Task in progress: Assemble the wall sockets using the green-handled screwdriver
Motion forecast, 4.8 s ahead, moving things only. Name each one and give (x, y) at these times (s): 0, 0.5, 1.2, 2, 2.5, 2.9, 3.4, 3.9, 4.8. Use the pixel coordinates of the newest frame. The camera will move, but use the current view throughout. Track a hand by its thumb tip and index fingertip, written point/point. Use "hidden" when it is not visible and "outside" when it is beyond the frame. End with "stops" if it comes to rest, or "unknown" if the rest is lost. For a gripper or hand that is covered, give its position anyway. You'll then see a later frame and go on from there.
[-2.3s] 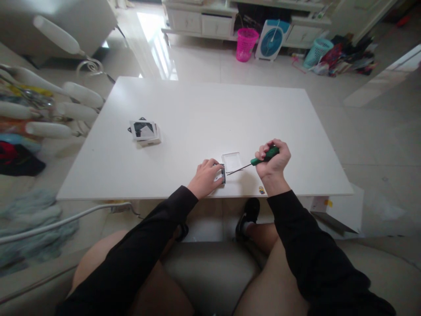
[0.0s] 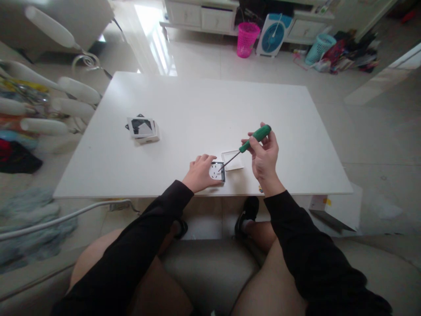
green-handled screwdriver: (246, 147) (247, 147) (245, 148) (241, 150) (239, 151) (240, 151) (237, 153) (232, 152) (233, 152)
left hand: (221, 181)/(218, 160) (218, 184)/(218, 166) (216, 180)/(218, 163) (215, 180)/(217, 164) (215, 180)/(217, 163) (215, 180)/(217, 163) (216, 180)/(217, 163) (217, 183)/(218, 169) (216, 184)/(218, 168)
right hand: (249, 137)/(260, 124) (248, 139)/(260, 124) (244, 140)/(257, 127) (238, 145)/(250, 129) (233, 150)/(244, 131) (234, 150)/(246, 130) (230, 154)/(241, 133) (224, 157)/(230, 136) (223, 157)/(235, 138)

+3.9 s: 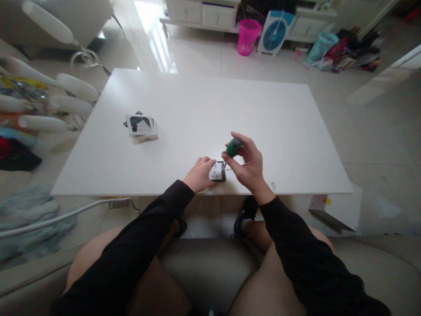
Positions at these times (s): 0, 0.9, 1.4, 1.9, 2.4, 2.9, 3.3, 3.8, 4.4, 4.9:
right hand: (223, 157)/(229, 135) (222, 156)/(234, 137) (222, 158)/(234, 139) (220, 159)/(233, 141) (220, 159)/(233, 141) (218, 160)/(233, 140) (228, 155)/(231, 137) (229, 148)/(225, 135) (221, 149)/(222, 140) (223, 147)/(223, 141)

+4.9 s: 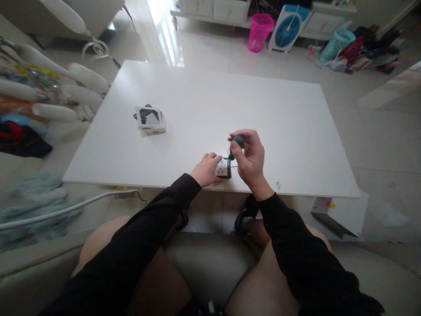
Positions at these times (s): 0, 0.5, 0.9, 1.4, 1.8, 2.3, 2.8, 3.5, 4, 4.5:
green-handled screwdriver: (234, 150) (233, 150) (239, 152) (240, 151) (243, 153) (243, 153) (241, 154) (240, 154) (235, 151) (242, 155)
right hand: (233, 142)/(234, 136) (236, 142)/(233, 137) (245, 138)/(239, 130) (244, 138)/(241, 130) (238, 140)/(245, 132) (236, 139)/(244, 134) (234, 138)/(241, 142) (239, 138)/(238, 143) (233, 139)/(232, 139) (228, 142)/(241, 148)

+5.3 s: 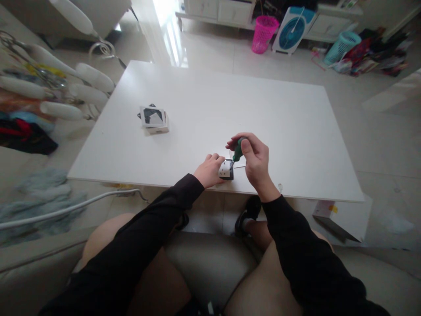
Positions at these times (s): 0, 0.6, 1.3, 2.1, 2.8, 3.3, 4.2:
green-handled screwdriver: (238, 153) (242, 154) (241, 155) (239, 155) (246, 149) (253, 144) (249, 147)
white wall socket with dark frame: (226, 169) (225, 169) (226, 169) (226, 170) (225, 170) (225, 178) (225, 177)
left hand: (224, 180)/(226, 165) (223, 180)/(225, 165) (224, 181)/(226, 165) (224, 181)/(225, 165) (221, 182)/(225, 165) (218, 186)/(222, 176) (218, 186)/(223, 173)
right hand: (241, 140)/(233, 141) (245, 140)/(239, 140) (234, 145)/(243, 146) (236, 145)/(241, 143) (248, 137)/(250, 134) (256, 131)/(260, 132) (248, 135)/(253, 135)

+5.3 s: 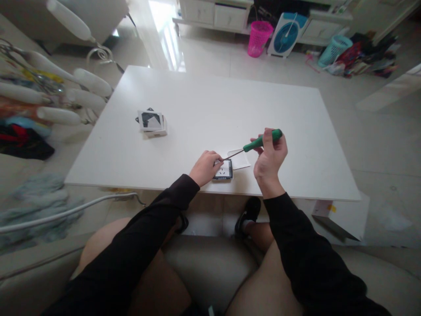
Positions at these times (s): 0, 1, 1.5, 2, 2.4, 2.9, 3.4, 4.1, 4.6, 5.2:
green-handled screwdriver: (251, 146) (248, 146) (248, 145) (249, 145) (247, 145) (247, 146) (248, 146) (242, 148) (239, 150) (239, 149)
left hand: (222, 163)/(223, 164) (219, 163)/(220, 165) (221, 163)/(221, 165) (220, 166)/(221, 164) (221, 165)/(223, 167) (221, 165)/(223, 168) (222, 177)/(221, 159) (222, 181)/(223, 167) stops
right hand: (268, 128)/(265, 131) (250, 137)/(257, 126) (252, 134)/(262, 125) (252, 134)/(266, 127) (248, 137)/(262, 126) (246, 137)/(259, 126) (244, 139)/(257, 127) (237, 145)/(252, 127) (232, 147)/(244, 131) (234, 146)/(246, 131)

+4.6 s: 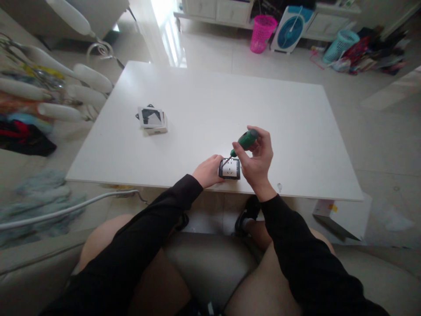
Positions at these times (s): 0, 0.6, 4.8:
right hand: (233, 144)/(246, 128) (235, 144)/(247, 128) (225, 149)/(233, 132)

